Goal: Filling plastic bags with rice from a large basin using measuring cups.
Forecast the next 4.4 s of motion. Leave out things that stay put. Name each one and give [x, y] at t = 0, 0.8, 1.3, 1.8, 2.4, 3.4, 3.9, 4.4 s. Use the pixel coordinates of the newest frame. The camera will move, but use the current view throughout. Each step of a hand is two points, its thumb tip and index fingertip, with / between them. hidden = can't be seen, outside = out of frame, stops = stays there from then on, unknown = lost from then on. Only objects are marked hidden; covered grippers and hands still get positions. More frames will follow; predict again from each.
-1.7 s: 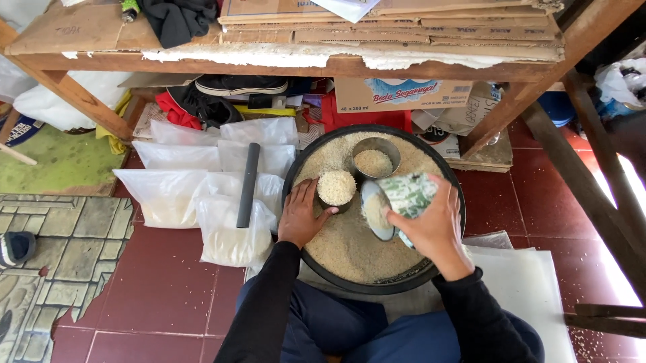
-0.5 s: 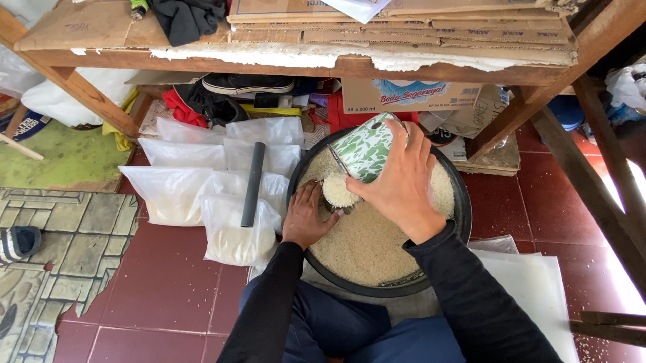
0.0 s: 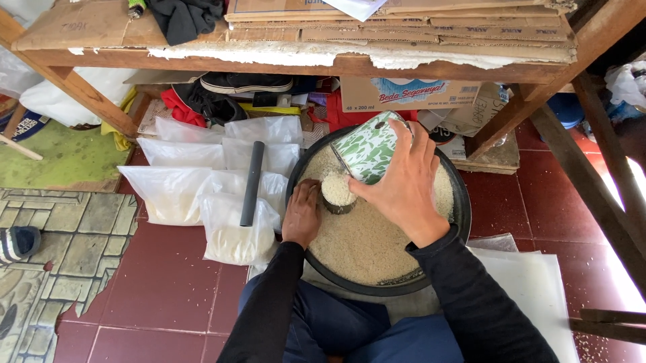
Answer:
green and white enamel mug: [367, 149] [441, 165] [421, 200] [406, 221] stops
gray plastic pipe: [252, 184] [252, 184] [252, 184] [252, 184] [252, 184] [253, 177] [327, 164] [326, 168]
left hand: [316, 206]/[320, 185] [313, 203]/[319, 193] [314, 203]/[319, 193] [313, 204]/[319, 190] [292, 191]/[287, 179] [258, 199]/[243, 192] [325, 196]/[314, 170] [329, 198]/[317, 171]
right hand: [344, 180]/[392, 119] [420, 197]/[460, 146] [448, 190]/[450, 193] [425, 215]/[437, 206] [421, 231]/[438, 211] stops

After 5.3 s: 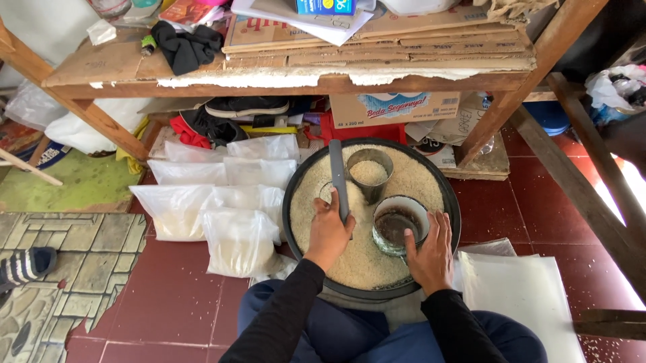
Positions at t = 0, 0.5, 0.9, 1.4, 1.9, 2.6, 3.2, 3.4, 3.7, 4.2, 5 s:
small metal measuring cup: [331, 197] [331, 197] [331, 197] [331, 197] [331, 197] [332, 201] [336, 193] [357, 186] [389, 170] [393, 163] [385, 161]
gray plastic pipe: [339, 182] [332, 181] [339, 179] [250, 176] [253, 194] stops
left hand: [348, 215]/[332, 191] [346, 214]/[329, 192] [352, 213]/[333, 189] [263, 211]/[247, 193] [252, 219]/[246, 208] [300, 203]/[301, 192] stops
right hand: [407, 231]/[429, 213] [406, 231]/[428, 212] [406, 230]/[428, 212] [407, 229]/[427, 211] [405, 230]/[426, 212] [313, 216]/[353, 194] [317, 212]/[355, 176] [341, 206]/[377, 159] [372, 188]/[403, 140] [385, 185]/[400, 138] [394, 176]/[395, 136]

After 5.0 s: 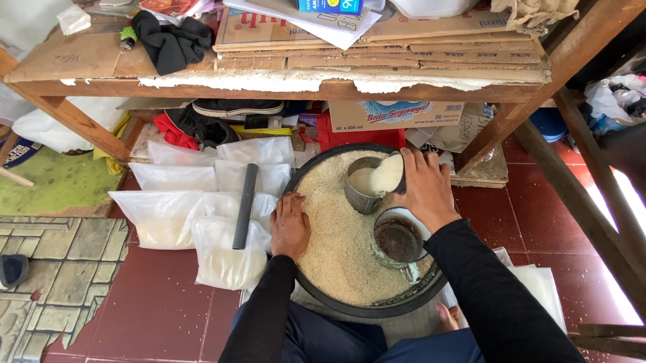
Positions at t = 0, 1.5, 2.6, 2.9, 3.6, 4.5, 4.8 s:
small metal measuring cup: [394, 174] [386, 170] [378, 170] [401, 169] [390, 168] [393, 171] [406, 172]
right hand: [401, 190]/[404, 148] [394, 177]/[386, 140] [395, 170]/[374, 141] [421, 179]/[396, 145] [407, 174]/[381, 143] [413, 176]/[386, 148] [421, 176]/[395, 147]

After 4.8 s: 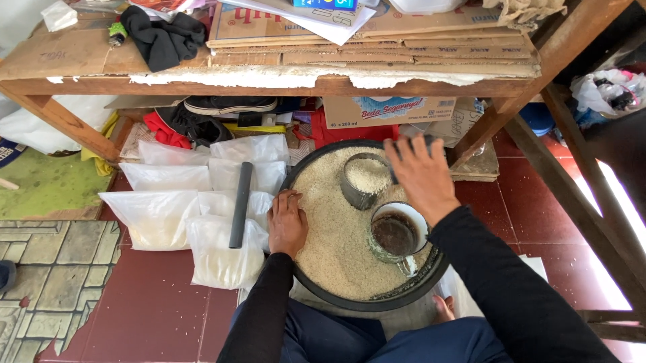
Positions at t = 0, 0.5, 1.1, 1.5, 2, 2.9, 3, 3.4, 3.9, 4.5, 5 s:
small metal measuring cup: [401, 166] [356, 206] [325, 243] [328, 225] [382, 165] [374, 167] [355, 191] [329, 223] [331, 218] [397, 159] [398, 148]
right hand: [416, 170]/[390, 142] [371, 213]/[343, 189] [333, 250]/[317, 221] [330, 246]/[330, 202] [392, 185]/[378, 141] [388, 181]/[369, 144] [370, 206]/[350, 169] [334, 230]/[316, 214] [336, 240]/[329, 195] [411, 178]/[392, 136] [410, 165]/[393, 127]

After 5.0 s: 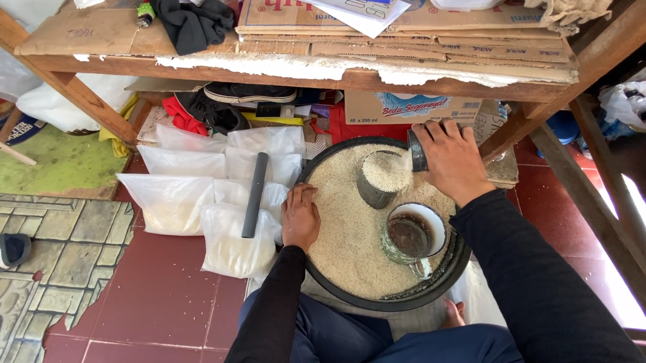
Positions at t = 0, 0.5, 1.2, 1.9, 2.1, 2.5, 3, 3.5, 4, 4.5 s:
small metal measuring cup: [422, 149] [418, 136] [351, 225] [360, 212] [384, 189] [411, 155] [414, 142] [417, 143] [364, 190] [346, 229]
right hand: [433, 167]/[419, 127] [429, 151]/[412, 115] [369, 222]/[344, 209] [359, 235]/[359, 189] [383, 211]/[384, 165] [417, 176]/[409, 133] [422, 160]/[408, 120] [432, 153]/[408, 122] [361, 211]/[377, 160] [341, 250]/[363, 205]

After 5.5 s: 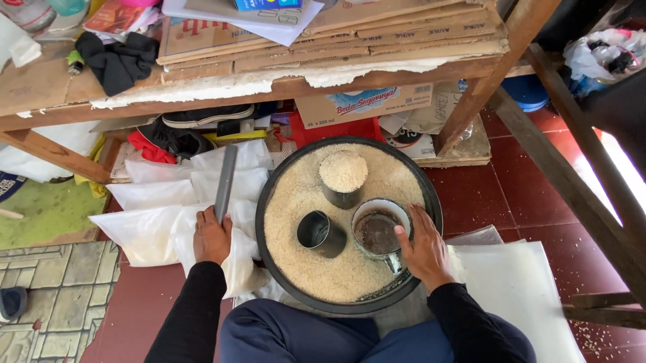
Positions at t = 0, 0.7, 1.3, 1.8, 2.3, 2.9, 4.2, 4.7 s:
gray plastic pipe: [224, 188] [337, 143] [341, 148] [341, 160] [340, 162] [343, 171] [341, 169] [274, 171]
left hand: [229, 218]/[214, 211] [314, 154]/[312, 141] [310, 160]/[316, 143] [322, 193]/[314, 156] [331, 190]/[311, 159] [326, 189]/[308, 175] [302, 182]/[307, 164] [253, 201]/[242, 192]
right hand: [397, 227]/[409, 205] [389, 169]/[369, 135] [376, 191]/[373, 136] [378, 190]/[381, 153] [363, 189]/[378, 153] [368, 187]/[383, 165] [371, 185]/[378, 155] [402, 189]/[409, 188]

